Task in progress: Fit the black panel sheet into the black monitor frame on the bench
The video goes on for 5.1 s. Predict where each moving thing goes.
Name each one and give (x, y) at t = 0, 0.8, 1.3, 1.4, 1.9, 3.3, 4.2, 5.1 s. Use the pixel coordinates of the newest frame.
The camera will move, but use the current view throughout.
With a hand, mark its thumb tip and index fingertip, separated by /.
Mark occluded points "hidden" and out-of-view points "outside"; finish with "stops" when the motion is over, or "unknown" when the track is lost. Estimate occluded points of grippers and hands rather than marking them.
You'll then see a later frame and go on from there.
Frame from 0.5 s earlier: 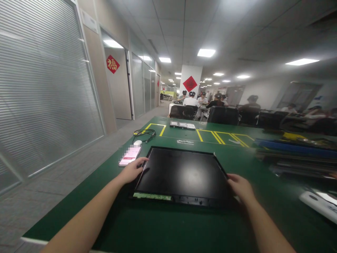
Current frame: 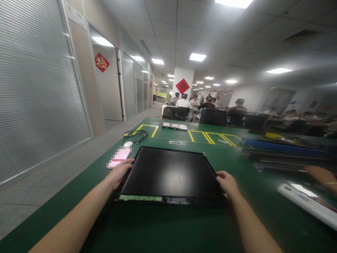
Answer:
black panel sheet: (172, 170) (173, 169) (175, 170) (175, 169) (175, 169) (175, 168) (182, 163) (205, 153)
right hand: (218, 178)/(215, 175) (219, 180)/(214, 174) (219, 180)/(214, 175) (219, 181)/(214, 175) (219, 181)/(214, 174) (216, 176)/(214, 174) (230, 169)/(222, 163) (236, 172)/(236, 169)

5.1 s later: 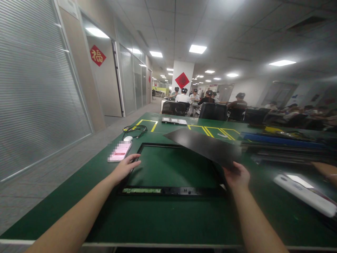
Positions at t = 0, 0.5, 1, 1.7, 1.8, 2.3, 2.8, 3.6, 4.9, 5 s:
black panel sheet: (203, 145) (231, 153) (231, 153) (227, 154) (227, 153) (217, 147) (176, 151) (167, 158) stops
left hand: (140, 159)/(141, 155) (141, 163)/(142, 158) (142, 166)/(143, 161) (142, 168)/(143, 162) (142, 168)/(143, 163) (141, 164)/(142, 158) (132, 150)/(137, 149) (126, 148)/(129, 146) (131, 151)/(133, 149) (131, 152)/(133, 150)
right hand: (233, 163)/(233, 160) (236, 164)/(245, 163) (233, 162)/(242, 161) (227, 163)/(234, 166) (226, 163)/(234, 166) (229, 162)/(233, 160) (222, 163)/(222, 161) (211, 168)/(208, 165) (218, 168)/(219, 160) (218, 168)/(220, 160)

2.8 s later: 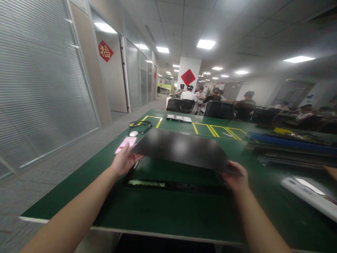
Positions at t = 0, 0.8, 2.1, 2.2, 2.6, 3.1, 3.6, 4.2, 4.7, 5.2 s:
black panel sheet: (182, 148) (173, 154) (173, 155) (173, 155) (174, 156) (176, 157) stops
left hand: (139, 144)/(143, 143) (133, 142)/(136, 140) (137, 145)/(140, 144) (138, 146)/(140, 144) (141, 148)/(143, 146) (143, 150)/(144, 148) (143, 151)/(145, 149) unknown
right hand: (228, 162)/(228, 159) (217, 166)/(213, 163) (223, 166)/(225, 158) (223, 167)/(225, 159) (224, 168)/(226, 160) (224, 167)/(226, 160) (224, 167)/(225, 161) (223, 168)/(222, 165) (222, 169)/(220, 167) (223, 169)/(220, 168)

